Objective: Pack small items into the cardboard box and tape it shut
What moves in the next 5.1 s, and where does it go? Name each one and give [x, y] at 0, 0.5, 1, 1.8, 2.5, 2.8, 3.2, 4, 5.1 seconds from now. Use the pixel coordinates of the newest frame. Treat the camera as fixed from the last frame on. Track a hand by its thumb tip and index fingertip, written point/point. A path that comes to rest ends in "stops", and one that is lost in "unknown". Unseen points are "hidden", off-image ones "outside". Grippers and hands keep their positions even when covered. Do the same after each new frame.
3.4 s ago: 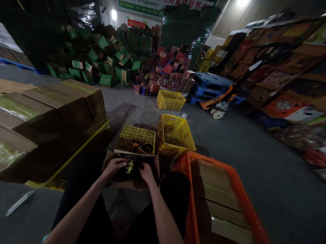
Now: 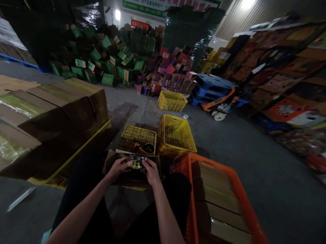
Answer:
shiny green and black packet: [137, 163] [135, 163] [132, 166] [134, 164] [125, 162] hidden hidden hidden hidden
left hand: [132, 161]/[133, 158] [130, 160]/[131, 159] [129, 156]/[131, 160] [132, 164]/[133, 161] [129, 163]/[127, 160] unknown
right hand: [143, 160]/[141, 159] [145, 160]/[141, 160] [133, 173]/[135, 161] [142, 161]/[140, 163] [141, 164]/[138, 163] [139, 169]/[133, 165] [137, 163]/[133, 161] [145, 167]/[144, 164] [148, 160]/[148, 158]

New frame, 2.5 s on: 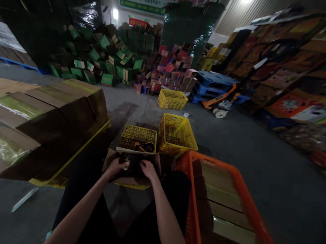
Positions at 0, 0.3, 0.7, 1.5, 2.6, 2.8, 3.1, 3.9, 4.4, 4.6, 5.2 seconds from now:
right hand: [142, 163]/[139, 162] [140, 169]/[134, 165] [138, 163]/[134, 161] [145, 166]/[145, 164] [148, 159]/[148, 157] [147, 159]/[146, 156] [147, 159]/[148, 160] [141, 162]/[140, 161] [139, 163]/[141, 154] [135, 167]/[137, 157] [140, 161]/[139, 157]

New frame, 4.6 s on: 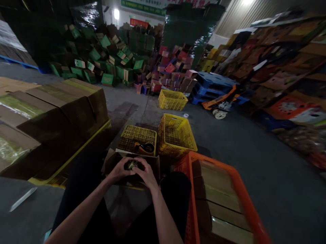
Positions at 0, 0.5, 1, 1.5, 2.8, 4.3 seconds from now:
left hand: [135, 171]/[134, 160] [132, 168]/[136, 161] [130, 171]/[132, 161] [130, 168]/[131, 162] [135, 170]/[139, 162] [130, 161]/[131, 155]
right hand: [135, 167]/[136, 158] [140, 162]/[139, 157] [145, 168]/[140, 165] [142, 173]/[139, 170] [143, 160]/[142, 157] [146, 158]/[145, 155]

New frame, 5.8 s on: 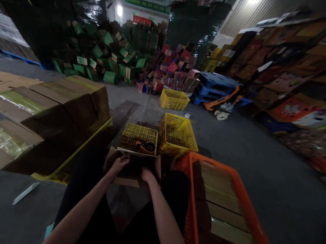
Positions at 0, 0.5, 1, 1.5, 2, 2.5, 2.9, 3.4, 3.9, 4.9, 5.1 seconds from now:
left hand: [131, 160]/[130, 157] [132, 160]/[131, 157] [134, 162]/[139, 160] [137, 165]/[139, 162] [136, 164]/[140, 162] [134, 162]/[135, 161] [135, 161]/[137, 159] [132, 156]/[135, 160] [134, 161]/[137, 158] [134, 162]/[139, 158] [135, 163]/[141, 161]
right hand: [143, 174]/[140, 171] [145, 172]/[142, 169] [146, 161]/[144, 160] [147, 159]/[144, 160] [143, 160]/[140, 161] [145, 159]/[145, 154] [144, 161]/[143, 160] [143, 159]/[143, 158] [145, 159]/[145, 157] [140, 161]/[143, 152] [140, 161]/[141, 155]

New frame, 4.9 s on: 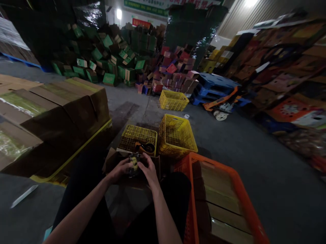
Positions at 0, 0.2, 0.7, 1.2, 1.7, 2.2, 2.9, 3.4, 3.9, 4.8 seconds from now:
left hand: [133, 163]/[138, 159] [134, 164]/[140, 162] [136, 166]/[139, 166] [133, 160]/[134, 161] [133, 161]/[133, 163] [128, 158]/[128, 155] [135, 158]/[137, 143] [136, 155]/[136, 151] [131, 155]/[137, 148] [136, 166]/[138, 160]
right hand: [139, 162]/[142, 153] [139, 162]/[140, 156] [141, 161]/[141, 156] [145, 160]/[144, 159] [138, 165]/[137, 161] [144, 165]/[144, 158] [148, 172]/[145, 167] [143, 171]/[142, 170] [141, 172]/[138, 173] [146, 161]/[146, 160]

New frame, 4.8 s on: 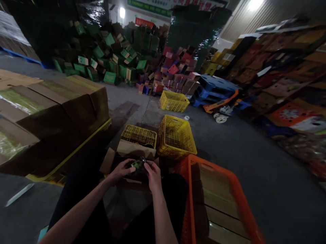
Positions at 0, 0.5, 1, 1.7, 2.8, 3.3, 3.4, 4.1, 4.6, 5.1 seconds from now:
left hand: [135, 168]/[136, 161] [135, 164]/[137, 160] [134, 163]/[136, 160] [133, 163]/[135, 161] [131, 161]/[132, 156] [135, 166]/[136, 157] [135, 165]/[136, 159] [134, 167]/[133, 160] [132, 159]/[135, 158] [132, 164]/[129, 160]
right hand: [145, 163]/[145, 162] [144, 161]/[142, 160] [145, 161]/[143, 160] [141, 164]/[141, 158] [146, 163]/[147, 155] [142, 164]/[141, 161] [141, 164]/[140, 161] [138, 165]/[142, 158] [139, 166]/[145, 155] [136, 168]/[136, 160]

